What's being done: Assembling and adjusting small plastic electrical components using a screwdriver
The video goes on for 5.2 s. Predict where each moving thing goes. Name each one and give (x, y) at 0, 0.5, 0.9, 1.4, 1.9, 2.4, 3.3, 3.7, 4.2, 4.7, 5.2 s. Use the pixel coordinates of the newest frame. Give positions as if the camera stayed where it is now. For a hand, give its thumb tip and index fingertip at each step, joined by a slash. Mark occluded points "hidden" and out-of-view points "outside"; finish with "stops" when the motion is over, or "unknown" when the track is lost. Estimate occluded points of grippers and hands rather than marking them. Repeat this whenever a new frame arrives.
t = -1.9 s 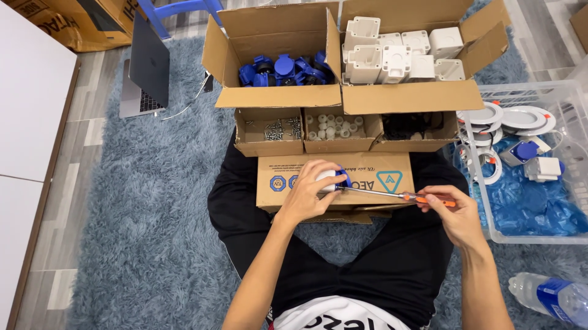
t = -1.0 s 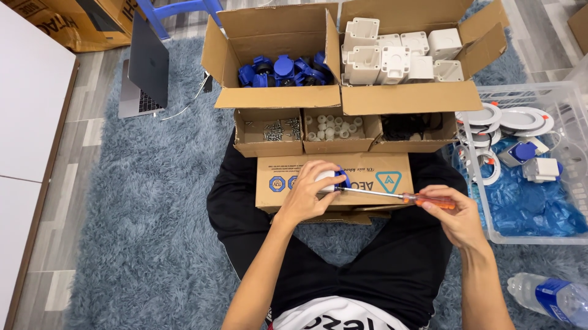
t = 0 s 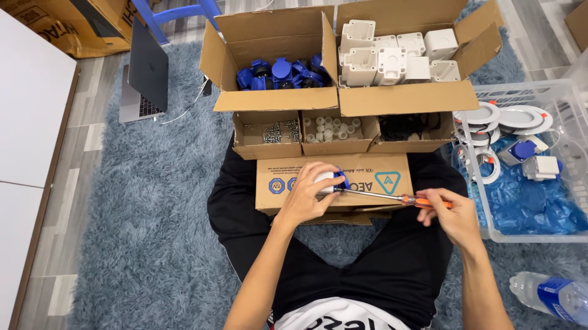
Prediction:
orange-handled screwdriver: (404, 199) (405, 197) (405, 198) (406, 201) (405, 199) (405, 200) (412, 201) (419, 203) (420, 186) (397, 182) (383, 180)
left hand: (340, 193)/(343, 180) (340, 194)/(344, 180) (341, 193)/(343, 180) (338, 193)/(343, 181) (336, 193)/(343, 181) (336, 191)/(343, 181) (342, 193)/(342, 181) (345, 191)/(346, 188) (297, 142)/(298, 138) (331, 175)/(325, 167) (343, 203)/(345, 170)
right hand: (428, 193)/(417, 193) (424, 204)/(421, 190) (425, 201)/(423, 192) (428, 198)/(417, 196) (424, 210)/(424, 196) (424, 204)/(421, 196) (433, 214)/(435, 206) (441, 216)/(444, 209) (437, 201)/(440, 191) (409, 192)/(412, 182) (389, 187)/(389, 180)

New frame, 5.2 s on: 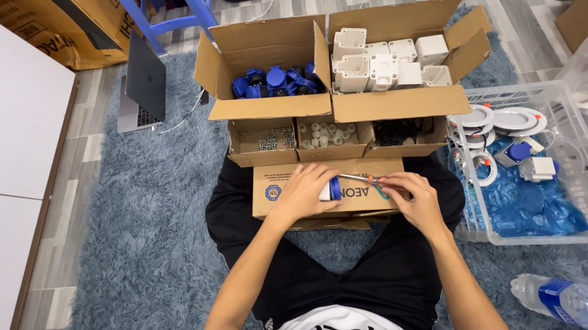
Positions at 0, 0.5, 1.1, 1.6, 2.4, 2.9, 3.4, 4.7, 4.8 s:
orange-handled screwdriver: (375, 182) (371, 178) (386, 175) (386, 175) (386, 175) (370, 179) (396, 179) (345, 212) (345, 212)
blue flip-lid socket: (335, 189) (337, 187) (338, 186) (341, 192) (309, 185) (312, 188) (310, 194) (316, 202) (316, 202)
white plastic socket housing: (324, 192) (335, 190) (351, 188) (353, 193) (335, 188) stops
left hand: (339, 205)/(340, 173) (346, 203)/(348, 177) (351, 207)/(345, 182) (353, 216)/(341, 191) (302, 195)/(301, 177) (292, 187)/(309, 173) (286, 184)/(311, 181) (311, 186)/(324, 195) (311, 187)/(324, 195)
right hand: (383, 188)/(383, 182) (367, 189)/(369, 183) (353, 183)/(347, 172) (356, 186)/(351, 182) (429, 128)/(429, 120) (357, 184)/(354, 177) (408, 195)/(398, 186) (375, 227)/(353, 211) (369, 228)/(352, 210)

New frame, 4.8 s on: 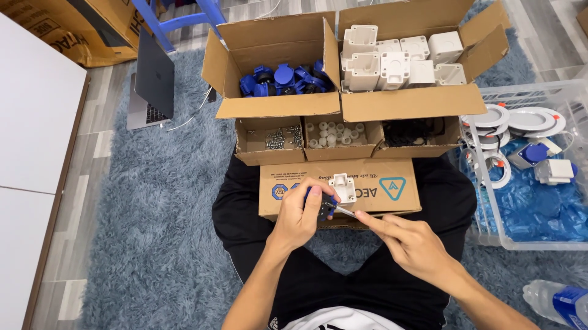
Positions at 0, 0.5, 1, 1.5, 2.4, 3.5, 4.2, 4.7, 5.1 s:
orange-handled screwdriver: (353, 215) (355, 214) (377, 224) (338, 221) (340, 218) (387, 180) (382, 179) stops
blue flip-lid socket: (323, 204) (317, 201) (322, 208) (313, 205) (318, 202) (305, 184) (330, 193) (338, 206) (340, 211)
left hand: (319, 188)/(332, 196) (306, 184)/(323, 189) (315, 186)/(328, 198) (307, 191)/(320, 198) (313, 181)/(325, 195) (309, 201)/(304, 167) (314, 188)/(333, 177) (316, 196)/(338, 183) (315, 197)/(343, 198)
right hand: (377, 230)/(359, 212) (390, 227)/(363, 213) (385, 222)/(355, 216) (364, 236)/(346, 217) (373, 229)/(349, 217) (395, 184)/(382, 179) (362, 198)/(359, 176) (336, 220)/(341, 186) (363, 208)/(349, 195)

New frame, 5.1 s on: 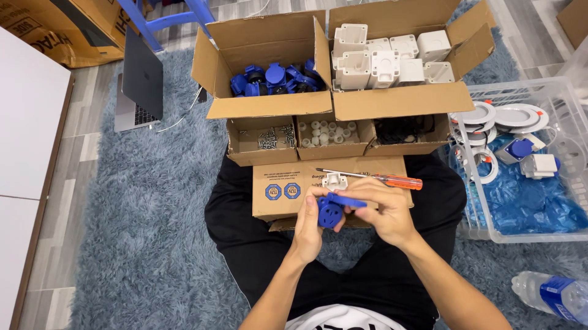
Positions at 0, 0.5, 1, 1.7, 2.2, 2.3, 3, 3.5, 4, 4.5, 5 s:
left hand: (307, 198)/(335, 198) (309, 194)/(335, 201) (309, 196)/(331, 199) (335, 221)/(336, 199) (345, 231)/(332, 191) (342, 230)/(331, 189) (340, 225)/(330, 188) (341, 224)/(333, 196) (334, 217)/(332, 191) stops
right hand: (354, 207)/(340, 195) (365, 186)/(354, 203) (327, 232)/(336, 195) (343, 238)/(346, 193) (350, 223)/(348, 199) (352, 222)/(348, 202) (352, 218)/(350, 197) (356, 216)/(350, 187) (358, 217)/(351, 200) (353, 219)/(348, 202) (353, 214)/(346, 190)

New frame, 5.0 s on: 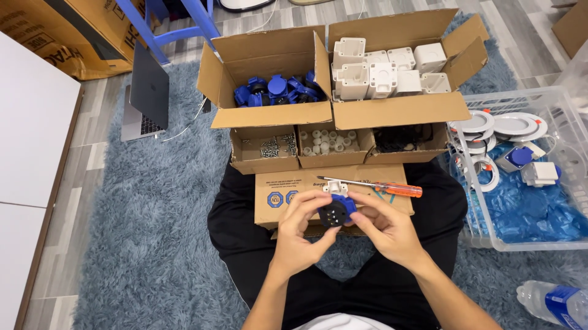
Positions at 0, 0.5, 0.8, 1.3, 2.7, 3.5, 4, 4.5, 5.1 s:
blue flip-lid socket: (336, 212) (334, 214) (325, 224) (302, 176) (291, 97) stops
white plastic socket housing: (335, 188) (335, 188) (335, 188) (335, 188) (345, 196) (351, 209) (355, 213) (348, 215) (349, 219)
left hand: (337, 226)/(331, 201) (349, 225)/(339, 195) (323, 217)/(333, 216) (317, 183)/(299, 171) (343, 208)/(326, 173) (350, 233)/(334, 193) (351, 235)/(340, 197) (330, 221)/(336, 189) (351, 248)/(333, 202)
right hand: (354, 219)/(347, 195) (356, 217)/(348, 198) (345, 231)/(341, 208) (356, 219)/(351, 202) (391, 231)/(386, 222) (374, 224)/(371, 202) (355, 233)/(374, 196) (343, 236)/(360, 208) (359, 243)/(364, 215)

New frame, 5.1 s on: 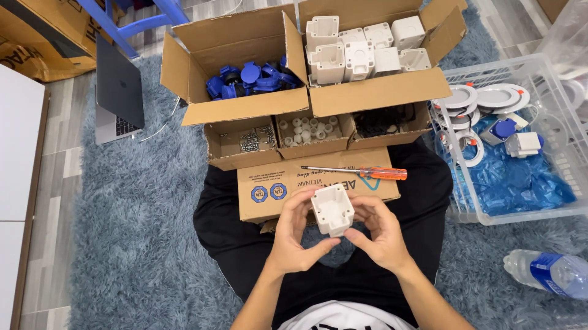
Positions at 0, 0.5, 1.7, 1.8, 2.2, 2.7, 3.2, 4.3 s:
white plastic socket housing: (333, 210) (334, 218) (330, 218) (328, 215) (322, 216) (325, 217) (336, 216) (331, 216)
left hand: (337, 239)/(314, 194) (326, 235)/(321, 199) (323, 239)/(316, 201) (317, 231)/(324, 198) (294, 212)/(325, 193) (325, 243)/(309, 191) (340, 248)/(323, 208) (312, 229)/(312, 193)
right hand: (346, 232)/(349, 202) (342, 240)/(347, 196) (328, 243)/(338, 196) (329, 241)/(337, 197) (331, 241)/(338, 202) (351, 236)/(343, 205) (348, 227)/(346, 204) (342, 237)/(354, 204)

